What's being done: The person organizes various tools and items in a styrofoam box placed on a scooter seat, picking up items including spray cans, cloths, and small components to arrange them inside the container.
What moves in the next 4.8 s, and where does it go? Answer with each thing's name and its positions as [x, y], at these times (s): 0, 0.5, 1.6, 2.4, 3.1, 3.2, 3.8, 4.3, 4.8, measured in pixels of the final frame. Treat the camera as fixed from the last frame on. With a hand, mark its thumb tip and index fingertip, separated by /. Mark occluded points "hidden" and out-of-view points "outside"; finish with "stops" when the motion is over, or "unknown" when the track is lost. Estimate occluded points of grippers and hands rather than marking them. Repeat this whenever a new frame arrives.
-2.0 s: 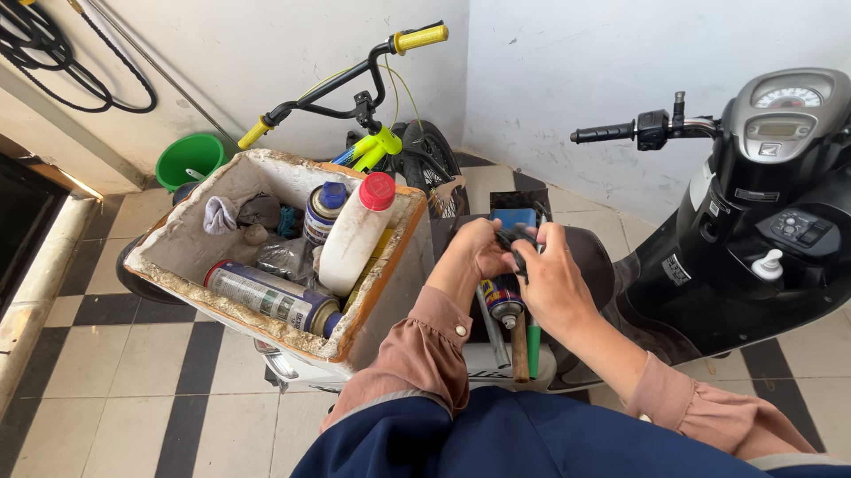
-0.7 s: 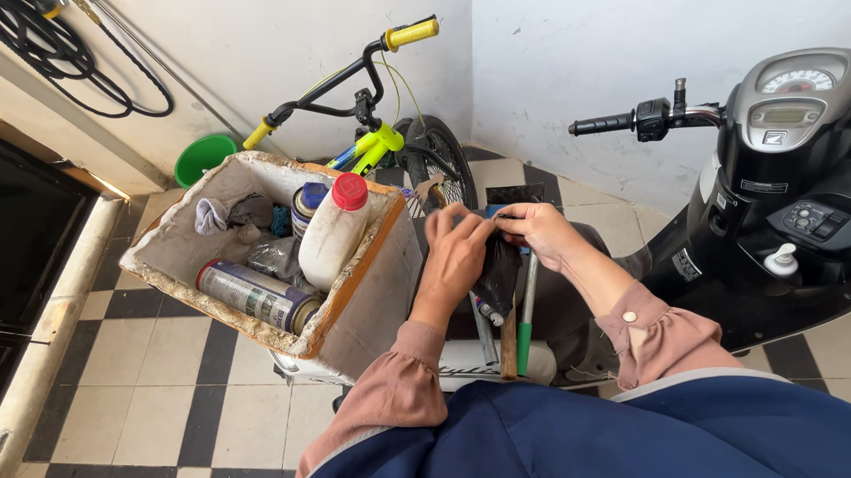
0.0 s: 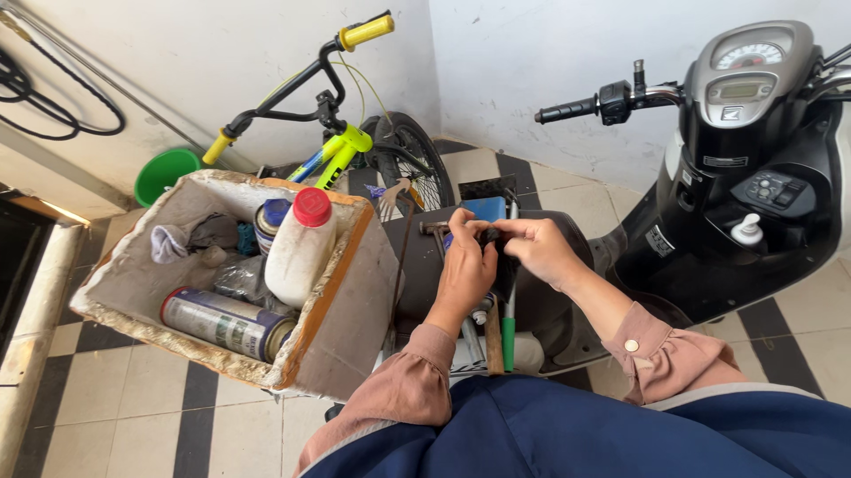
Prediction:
small black plastic bag: [501, 263] [507, 266] [515, 276] [513, 282] [513, 284] [511, 281] [506, 275] [579, 443] [579, 443]
left hand: [492, 246]/[472, 213] [498, 256]/[496, 244] [503, 260]/[503, 250] [493, 259]/[492, 255] [503, 259]/[498, 261] [502, 257]/[497, 259] [494, 258]/[492, 259] [511, 268]/[480, 262] [75, 300]/[39, 293]
right hand: [505, 239]/[492, 228] [508, 256]/[507, 244] [514, 265]/[513, 254] [510, 264]/[505, 256] [507, 257]/[504, 256] [509, 259]/[502, 251] [506, 271]/[503, 259] [504, 248]/[506, 216] [518, 252]/[505, 255]

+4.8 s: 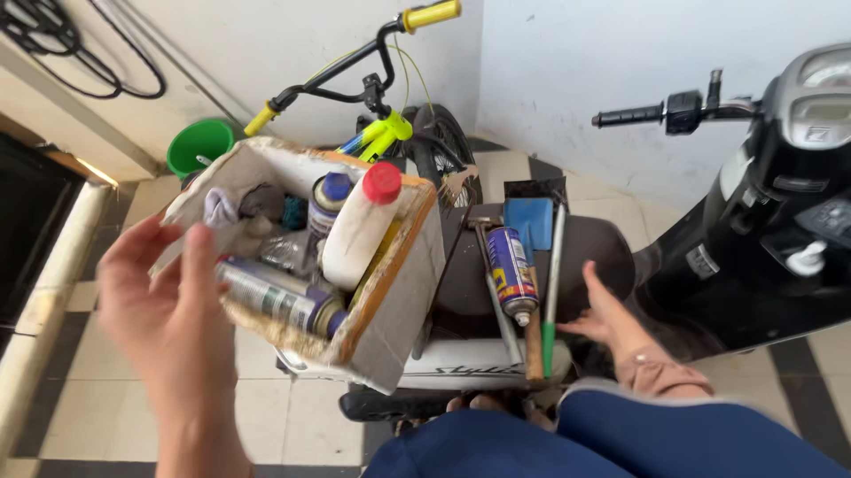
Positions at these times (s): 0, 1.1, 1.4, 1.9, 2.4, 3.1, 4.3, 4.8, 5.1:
small black plastic bag: [599, 453] [599, 453] [599, 453] [623, 475] outside [660, 281] [565, 242] stops
left hand: [214, 221]/[180, 212] [609, 447]/[625, 432] [621, 440]/[629, 437] [655, 435]/[667, 427] [655, 462]/[671, 453] [607, 306]/[592, 272] [539, 201]/[523, 173] [227, 242]/[219, 218] [222, 249]/[207, 224]
right hand: [583, 241]/[562, 247] outside outside outside/[631, 475] outside [683, 277]/[686, 267] [521, 163]/[512, 127] [322, 218]/[314, 201] [334, 271]/[344, 244]

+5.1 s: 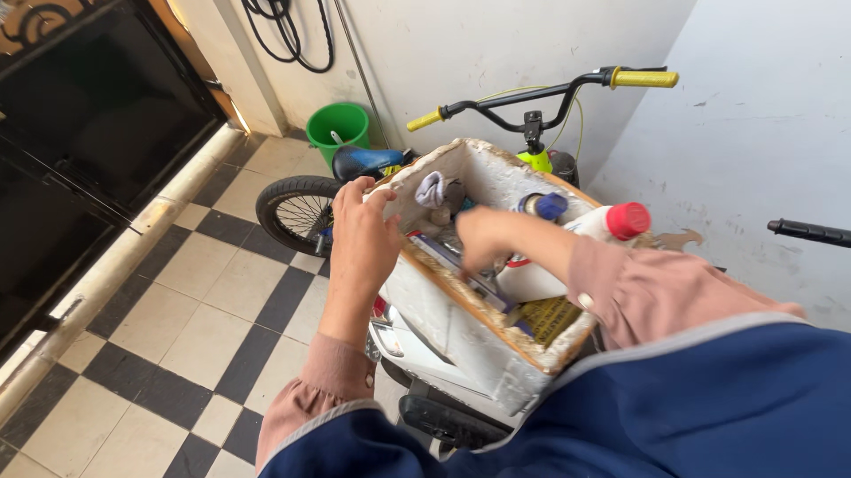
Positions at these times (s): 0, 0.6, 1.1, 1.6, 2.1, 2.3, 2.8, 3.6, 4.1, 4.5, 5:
spray can with red rim and blue cap: [459, 270] [461, 277] [488, 225] [665, 134] [645, 298] [613, 321] [586, 339] [598, 340] stops
white coolant bottle with red cap: [565, 252] [565, 252] [565, 252] [565, 252] [565, 252] [565, 252] [565, 252] [552, 252] [604, 154] [798, 190] [833, 286]
left hand: [395, 223]/[392, 195] [409, 226]/[410, 182] [422, 233]/[438, 172] [618, 168]/[584, 130] [642, 292]/[630, 300] [617, 327]/[603, 316] [594, 351]/[574, 322] [566, 244]/[531, 227] [594, 233]/[512, 143] [713, 206]/[665, 169] [700, 288]/[653, 267]
right hand: [468, 277]/[480, 255] [451, 289]/[467, 253] [467, 206]/[476, 219] [695, 103]/[673, 132] [650, 289]/[644, 300] [615, 316]/[622, 334] [582, 336]/[609, 340] [583, 242]/[581, 197] [674, 125]/[673, 102] outside outside

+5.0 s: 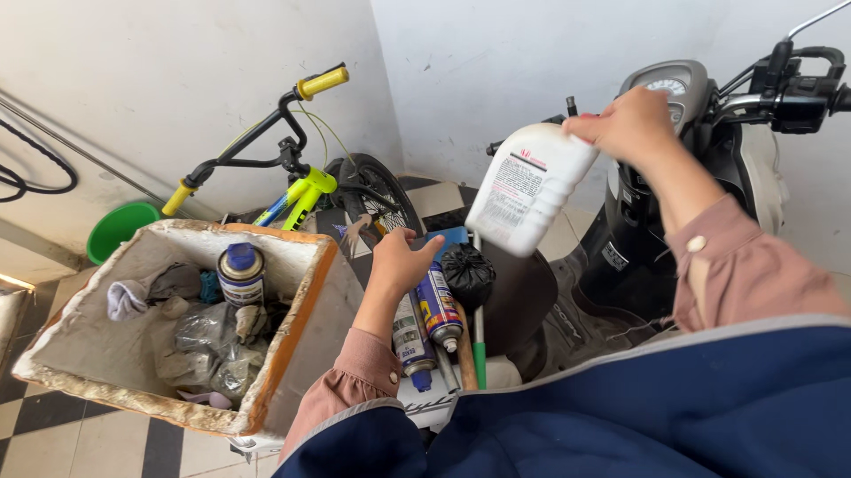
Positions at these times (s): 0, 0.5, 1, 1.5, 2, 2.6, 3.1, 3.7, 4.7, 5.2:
white coolant bottle with red cap: [531, 186] [520, 253] [517, 251] [517, 257] hidden hidden [514, 251] stops
dirty white and grey sock: hidden hidden hidden hidden hidden hidden [148, 292] [58, 290] [174, 284] [263, 290]
left hand: [441, 239]/[411, 236] [478, 290]/[462, 269] [509, 313]/[501, 273] [496, 296]/[466, 258] [90, 320]/[62, 298] [49, 326]/[22, 308] [67, 321]/[44, 298] [34, 279]/[36, 274] [137, 279]/[152, 278] [262, 288]/[260, 253]
right hand: [566, 135]/[600, 138] [536, 288]/[558, 276] [528, 309]/[551, 254] [507, 243]/[537, 215] [247, 251]/[238, 222] [197, 312]/[201, 297] [162, 294]/[149, 272] [170, 279]/[169, 273] [172, 242]/[173, 249] [260, 256]/[245, 236]

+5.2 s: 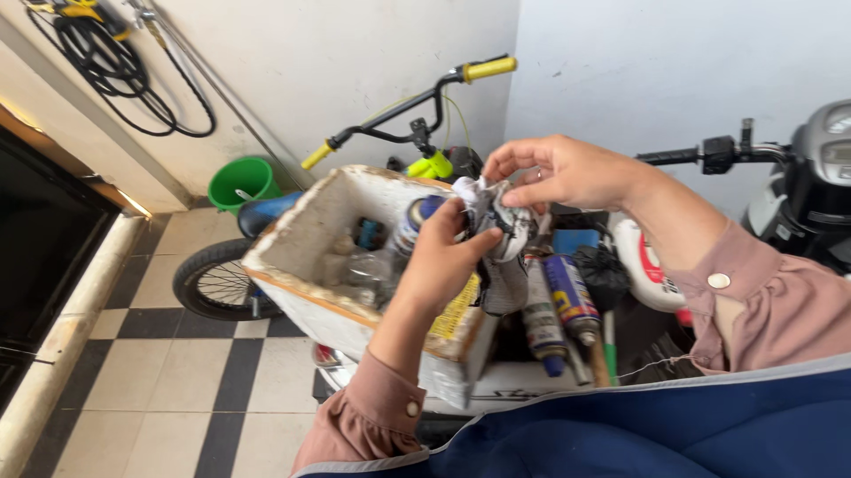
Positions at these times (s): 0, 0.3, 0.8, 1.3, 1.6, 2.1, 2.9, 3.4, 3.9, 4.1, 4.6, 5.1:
dirty white and grey sock: [495, 232] [605, 226] [633, 267] [635, 273] [635, 277] [609, 278] [594, 281] [604, 296] [610, 282] [610, 274] [615, 252] [610, 247]
left hand: [500, 230]/[490, 200] [591, 250]/[581, 218] [630, 273]/[626, 271] [621, 281]/[614, 271] [627, 282]/[619, 271] [602, 275]/[607, 274] [562, 278]/[574, 280] [580, 272]/[591, 274] [592, 291]/[572, 277] [589, 296]/[568, 281] [579, 296]/[573, 283] [587, 294]/[565, 276]
right hand: [509, 200]/[489, 182] [632, 237]/[608, 212] [660, 265]/[654, 258] [683, 266]/[690, 249] [667, 273]/[674, 261] [624, 269]/[616, 269] [614, 271]/[599, 267] [630, 275]/[615, 283] [618, 271]/[617, 269] [621, 263]/[620, 261] [626, 260]/[629, 235] [623, 261]/[621, 238]

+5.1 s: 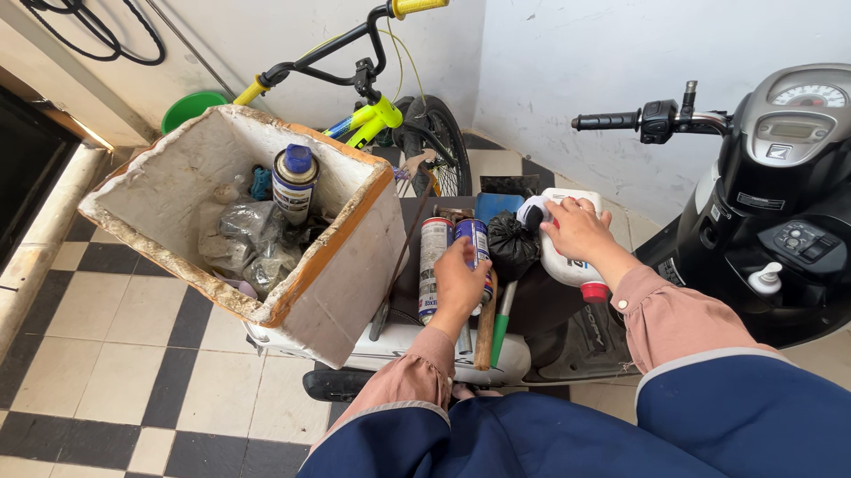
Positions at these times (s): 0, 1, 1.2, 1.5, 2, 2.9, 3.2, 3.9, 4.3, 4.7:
dirty white and grey sock: [533, 212] [498, 190] stops
spray can with yellow rim and blue cap: [294, 185] [294, 185] [294, 185] [294, 185] [263, 164] [264, 173] [270, 177] [236, 165] [368, 71] [521, 178]
left hand: [487, 262]/[470, 242] [473, 250]/[450, 217] [479, 232]/[462, 188] [259, 158]/[252, 128] [199, 173]/[196, 142] [229, 191]/[230, 167] [226, 187]/[225, 164] [221, 170]/[224, 149] [302, 143]/[296, 105] [482, 200]/[483, 175]
right hand: [544, 228]/[549, 204] [497, 212]/[507, 200] [467, 182]/[469, 137] [340, 141]/[324, 105] [297, 165]/[289, 144] [300, 167]/[285, 149] [308, 174]/[286, 147] [289, 170]/[238, 125] [428, 106]/[448, 26] [537, 199]/[568, 193]

